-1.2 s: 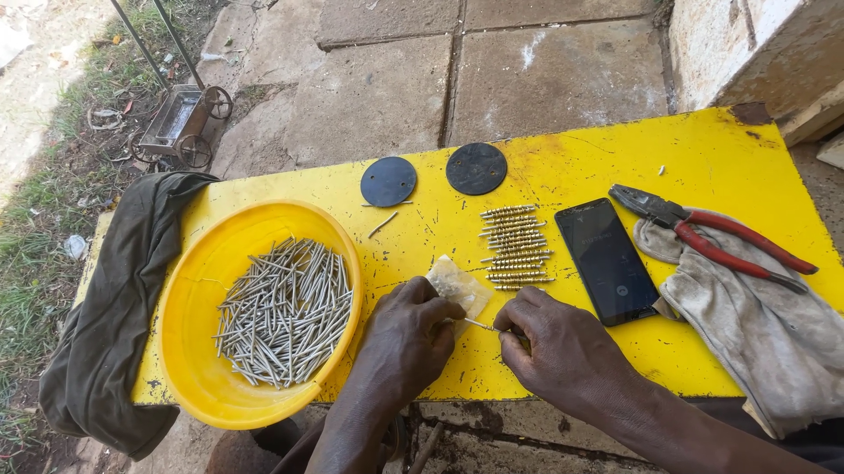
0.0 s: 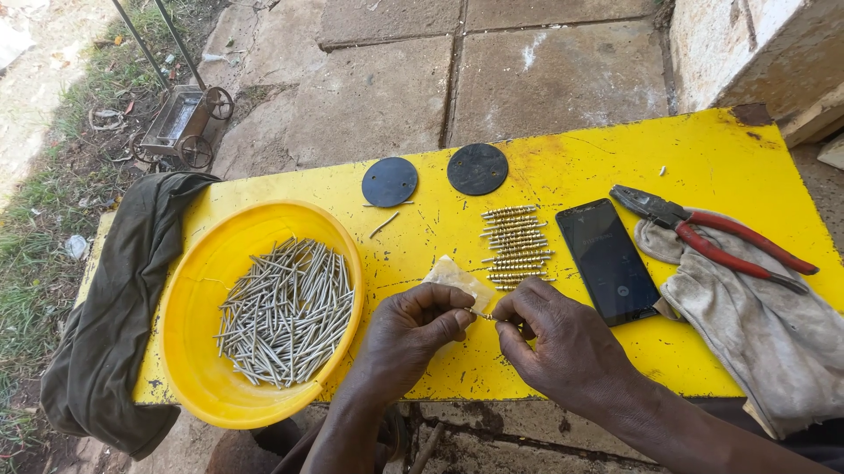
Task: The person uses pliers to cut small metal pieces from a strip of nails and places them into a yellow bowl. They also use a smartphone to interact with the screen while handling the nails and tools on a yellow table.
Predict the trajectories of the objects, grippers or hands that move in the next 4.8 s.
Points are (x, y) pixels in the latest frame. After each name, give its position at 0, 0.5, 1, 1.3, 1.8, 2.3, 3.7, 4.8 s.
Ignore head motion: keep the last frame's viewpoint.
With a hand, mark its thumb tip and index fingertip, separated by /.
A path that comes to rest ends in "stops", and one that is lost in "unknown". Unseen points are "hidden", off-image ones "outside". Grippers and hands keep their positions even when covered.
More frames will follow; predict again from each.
left hand: (470, 317)/(472, 303) (456, 321)/(459, 293) (442, 298)/(448, 302) (438, 297)/(450, 293) (436, 307)/(451, 287) (444, 311)/(454, 298) (447, 318)/(461, 308) (449, 315)/(457, 311)

